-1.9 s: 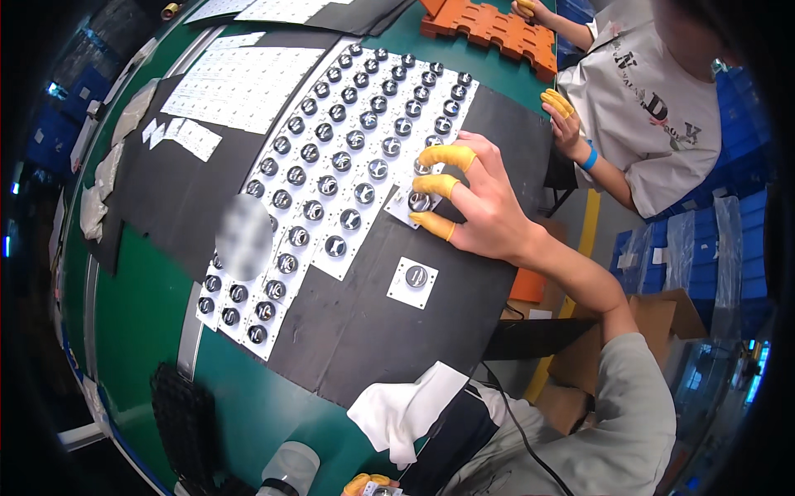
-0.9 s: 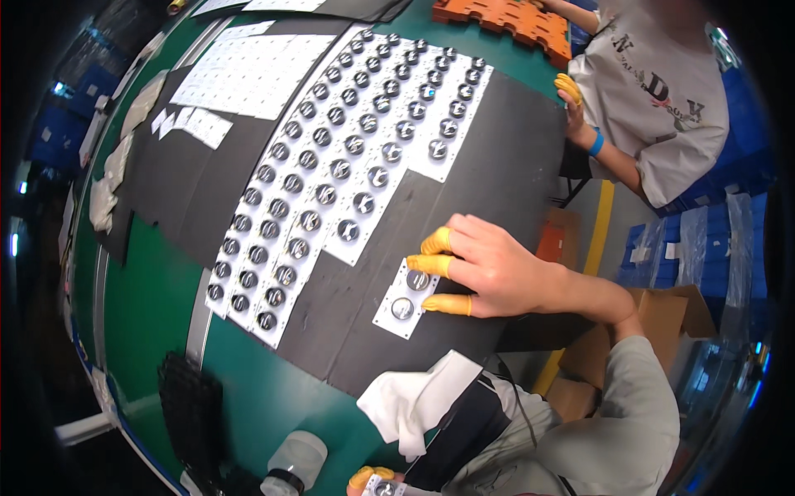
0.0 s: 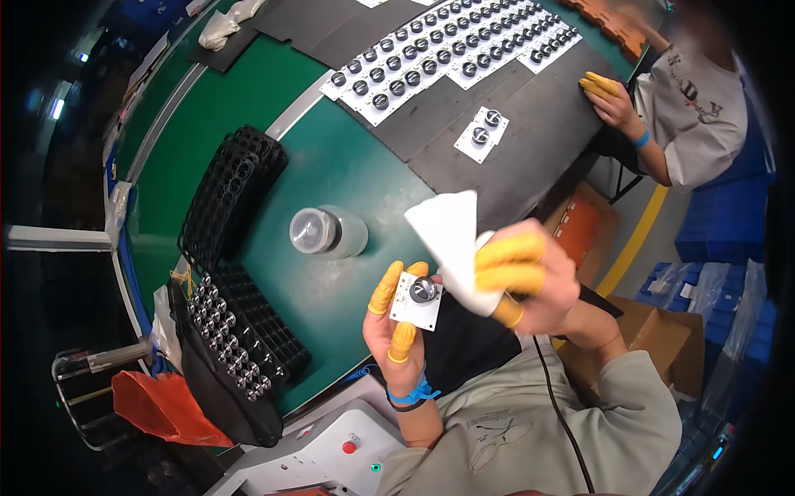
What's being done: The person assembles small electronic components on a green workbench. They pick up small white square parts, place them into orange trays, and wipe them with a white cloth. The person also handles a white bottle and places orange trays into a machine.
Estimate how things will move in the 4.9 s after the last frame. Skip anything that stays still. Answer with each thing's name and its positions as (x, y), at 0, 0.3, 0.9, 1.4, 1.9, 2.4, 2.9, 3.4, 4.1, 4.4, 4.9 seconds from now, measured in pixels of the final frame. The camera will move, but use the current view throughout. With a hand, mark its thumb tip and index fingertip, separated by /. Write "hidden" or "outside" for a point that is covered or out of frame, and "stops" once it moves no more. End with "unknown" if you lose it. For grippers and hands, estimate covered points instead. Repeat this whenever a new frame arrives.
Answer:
white wiping cloth: (453, 242) (399, 302) (419, 303) (428, 360) (397, 320) (371, 299) (392, 299) (406, 266) (462, 281) (472, 305) (426, 301)
white square part with lens: (417, 299) (409, 321) (391, 369) (411, 387) (390, 342) (368, 325) (377, 325) (401, 305) (408, 343) (414, 348) (417, 331)
left hand: (410, 327)/(393, 264) (409, 369)/(387, 312) (401, 388)/(354, 324) (424, 380)/(390, 321) (406, 332)/(371, 302) (395, 323)/(350, 307) (392, 325)/(351, 295) (425, 296)/(389, 281) (403, 355)/(387, 295) (432, 362)/(388, 296) (443, 323)/(393, 291)
right hand: (474, 288)/(478, 276) (449, 350)/(429, 349) (466, 300)/(460, 290) (431, 353)/(417, 351) (405, 323)/(388, 306) (387, 312)/(376, 290) (399, 310)/(387, 289) (417, 286)/(412, 268) (465, 280)/(448, 260) (471, 308)/(463, 278) (425, 315)/(425, 292)

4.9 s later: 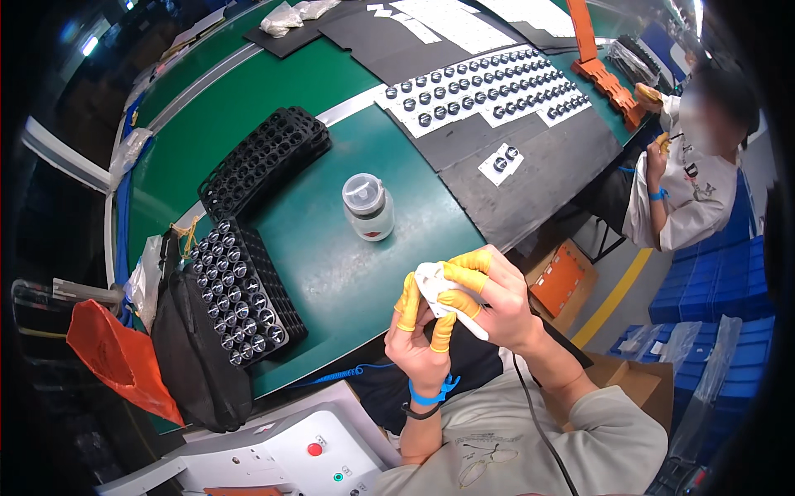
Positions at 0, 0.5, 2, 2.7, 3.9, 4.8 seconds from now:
white wiping cloth: (441, 286) (434, 314) (454, 210) (454, 210) (439, 235) (405, 301)
white square part with lens: (437, 304) (435, 326) (485, 125) stops
white square part with lens: (497, 167) (497, 167) (497, 167) (499, 167) (400, 306) (408, 315)
left hand: (452, 312)/(408, 278) (422, 327)/(421, 279) (421, 287)/(405, 258) (419, 289)/(408, 260) (397, 324)/(380, 281) (432, 329)/(376, 301)
right hand: (439, 299)/(446, 273) (442, 316)/(443, 298) (484, 126)/(491, 114) (504, 177)/(504, 157) (444, 250)/(442, 233) (413, 320)/(410, 303)

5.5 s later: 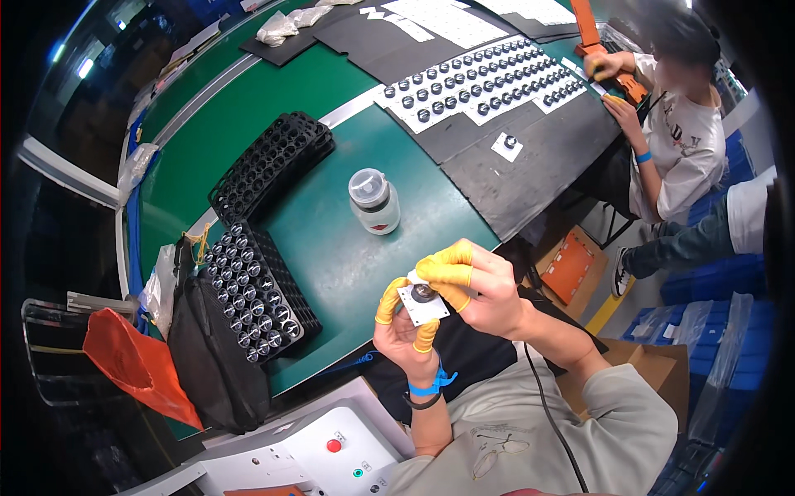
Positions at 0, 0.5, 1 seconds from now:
white wiping cloth: (419, 277) (469, 204) (497, 245)
white square part with lens: (424, 301) (388, 262) hidden
left hand: (432, 323)/(394, 282) (411, 268)/(375, 255) (372, 276)/(339, 264)
right hand: (432, 285)/(425, 270) (473, 192)/(472, 175) (414, 285)/(407, 277)

